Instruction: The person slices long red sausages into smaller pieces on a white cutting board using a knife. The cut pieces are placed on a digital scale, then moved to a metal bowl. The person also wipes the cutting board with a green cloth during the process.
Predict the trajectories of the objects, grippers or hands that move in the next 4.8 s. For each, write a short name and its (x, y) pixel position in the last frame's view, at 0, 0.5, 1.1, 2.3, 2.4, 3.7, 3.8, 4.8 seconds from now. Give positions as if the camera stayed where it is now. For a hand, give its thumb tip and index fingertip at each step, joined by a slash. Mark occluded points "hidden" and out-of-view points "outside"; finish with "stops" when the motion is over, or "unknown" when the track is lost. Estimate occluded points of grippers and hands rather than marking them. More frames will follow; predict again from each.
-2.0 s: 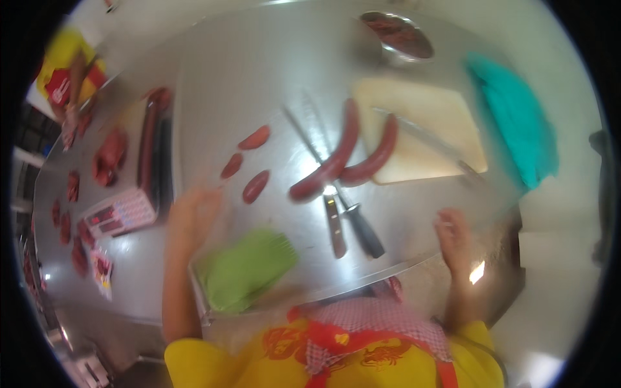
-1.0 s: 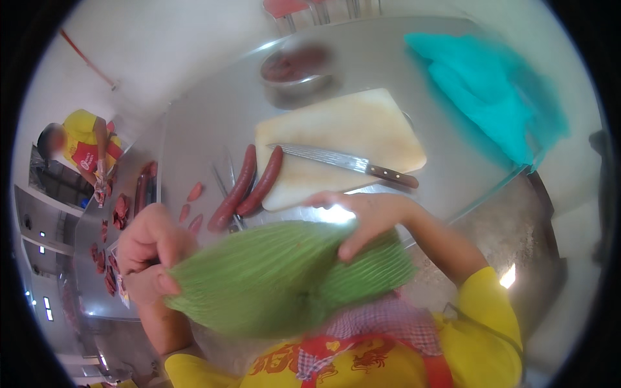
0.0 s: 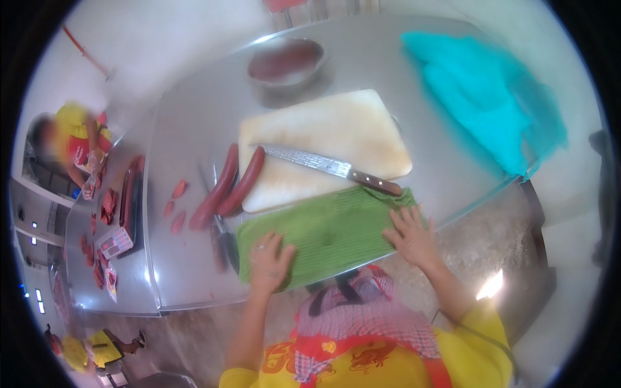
white cutting board: (325, 148) (325, 148) (325, 148) (325, 154) (325, 153) (318, 145) (315, 138) (326, 196)
shorter red sausage: (245, 184) (245, 184) (230, 184) (178, 244) stops
long curved red sausage: (220, 189) (220, 189) (219, 190) (168, 258) stops
left hand: (286, 246)/(274, 234) (244, 200)/(216, 175) (233, 198)/(216, 187) (254, 198)/(235, 197) (255, 197)/(234, 198) (237, 180)/(232, 196) (241, 179)/(235, 195) (239, 239)/(233, 247)
right hand: (389, 229)/(398, 211) (411, 146)/(416, 147) (414, 140)/(420, 146) (391, 197)/(406, 177) (390, 209)/(405, 187) (389, 113)/(393, 126) (384, 115)/(390, 126) (413, 169)/(417, 183)

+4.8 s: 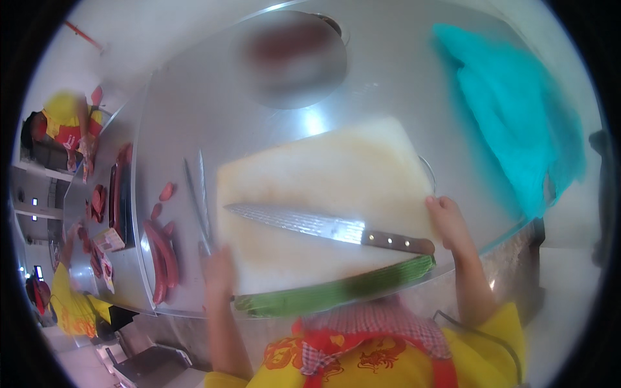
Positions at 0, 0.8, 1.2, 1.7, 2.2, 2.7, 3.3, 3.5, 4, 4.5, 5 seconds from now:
white cutting board: (325, 209) (327, 223) (318, 217) stops
large knife with wooden handle: (335, 229) (335, 229) (335, 229) (321, 226) (410, 184) (376, 249) (336, 240) (364, 248) (317, 238) (332, 247) (350, 261)
shorter red sausage: (169, 257) (169, 257) (169, 257) (167, 239) (300, 269) (302, 253) (303, 249) (297, 250) (294, 251) (297, 249) (299, 248)
left hand: (230, 248)/(224, 252) (279, 281)/(248, 263) (256, 274)/(244, 261) (180, 248)/(166, 245) (323, 280)/(308, 257) (324, 258)/(317, 260) (323, 255)/(314, 257) (319, 257)/(314, 257) (315, 258)/(309, 258) (308, 257)/(300, 259) (296, 258)/(289, 259)
right hand: (427, 196)/(428, 211) (431, 231)/(434, 221) (427, 229)/(435, 213) (387, 264)/(387, 248) (425, 253)/(425, 265) (430, 270)/(442, 271) (393, 250)/(408, 251) (417, 261)/(429, 260) (374, 255)/(392, 256) (379, 267)/(396, 264) (404, 280)/(419, 277)

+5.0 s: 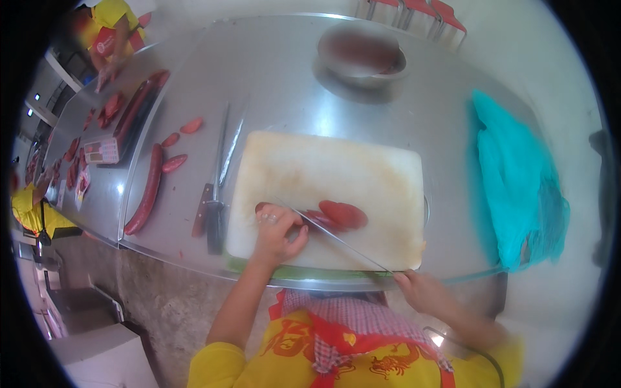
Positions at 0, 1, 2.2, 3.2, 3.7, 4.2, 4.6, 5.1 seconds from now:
large knife with wooden handle: (349, 247) (328, 245) (280, 221) (299, 226) (340, 252) (339, 250) (344, 249) (353, 250)
left hand: (302, 228)/(298, 225) (279, 225)/(276, 217) (272, 225)/(269, 221) (272, 223)/(270, 211) (281, 220)/(279, 209) (282, 220)/(280, 211) (281, 220)/(280, 204) (281, 220)/(284, 207)
right hand: (396, 274)/(404, 280) (366, 277)/(374, 278) (317, 247)/(329, 262) (339, 256)/(350, 272) (386, 286)/(388, 296) (379, 276)/(388, 286) (388, 276)/(387, 292) (400, 283)/(404, 293)

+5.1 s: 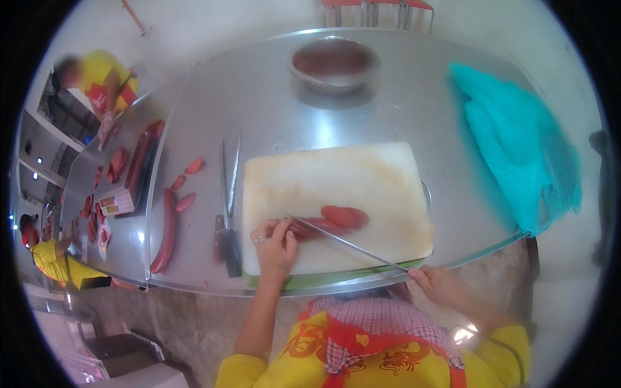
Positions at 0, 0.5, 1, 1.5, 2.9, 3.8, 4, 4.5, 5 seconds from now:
large knife with wooden handle: (357, 248) (368, 243) (402, 212) (411, 195) (327, 192) (315, 199) stops
shorter red sausage: (316, 224) (314, 225) (339, 205) (289, 195) (277, 205) stops
pile of red sausage slices: (117, 164) (117, 164) (117, 164) (117, 164) (117, 164) (123, 162) (120, 165) (103, 172) (84, 188)
left hand: (289, 234)/(289, 222) (283, 233)/(274, 220) (385, 210)/(347, 192) (312, 212)/(299, 189) (192, 202)/(199, 190) (130, 178)/(125, 146) (128, 179)/(126, 151) (113, 168)/(108, 161) (97, 183)/(89, 174)
right hand: (413, 271)/(422, 281) (423, 263)/(431, 275) (442, 250)/(439, 277) (443, 234)/(439, 258) (329, 215)/(346, 196) (126, 150)/(138, 137) (124, 151)/(133, 142) (117, 160)/(115, 158) (97, 173)/(96, 168)

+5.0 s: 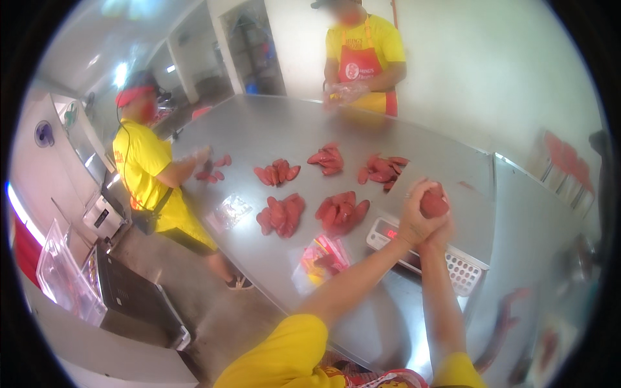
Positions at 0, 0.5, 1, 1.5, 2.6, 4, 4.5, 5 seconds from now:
shorter red sausage: (548, 347) (548, 347) (548, 347) (548, 347) (546, 337) (451, 193) (442, 211) (442, 211)
pile of red sausage slices: (433, 203) (295, 136) (301, 146) (310, 153) hidden hidden hidden hidden
left hand: (446, 215)/(434, 185) (307, 143)/(300, 131) (303, 140)/(304, 137) (327, 107)/(333, 103) (555, 320)/(549, 301) (448, 203)/(448, 180) (496, 291)/(495, 279) (513, 287)/(512, 279)
right hand: (446, 199)/(437, 186) (306, 137)/(311, 133) (308, 139)/(315, 138) (345, 203)/(358, 191) unknown

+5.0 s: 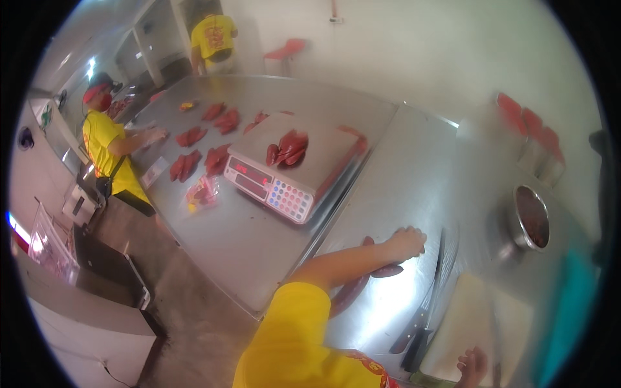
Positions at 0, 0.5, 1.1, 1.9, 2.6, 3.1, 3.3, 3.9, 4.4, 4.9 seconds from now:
large knife with wooden handle: (496, 339) (496, 339) (496, 339) (487, 335) (491, 330) (491, 327) (491, 325) (510, 333) (526, 340) (506, 373)
long curved red sausage: (353, 288) (353, 288) (353, 288) (340, 284) (352, 286) (352, 286) (344, 291) (455, 333) (490, 354) (496, 354)
wide red sausage end piece: (415, 242) (314, 150) (315, 153) (315, 153) (315, 153) (315, 153) (315, 153) (315, 153) hidden hidden
small red sausage piece: (408, 244) (307, 151) hidden hidden hidden hidden hidden hidden hidden hidden
oval red sausage piece: (387, 271) (387, 271) (387, 271) (387, 271) (380, 233) (304, 164) (304, 164) (304, 164) hidden hidden
left hand: (417, 248)/(417, 239) (351, 146)/(343, 137) (400, 237)/(396, 221) (352, 284)/(349, 265) (376, 239)/(372, 227) (361, 270)/(351, 251) (348, 300)/(340, 290) (457, 345)/(435, 327) (483, 359)/(484, 344) (492, 362)/(497, 362)
right hand: (471, 356)/(474, 348) (471, 355)/(477, 347) (510, 357)/(514, 353) (487, 385)/(502, 372) (494, 373)/(496, 369) (493, 377)/(493, 376) (494, 373)/(495, 370) (499, 362)/(496, 365) (515, 383)/(512, 384) (518, 386)/outside

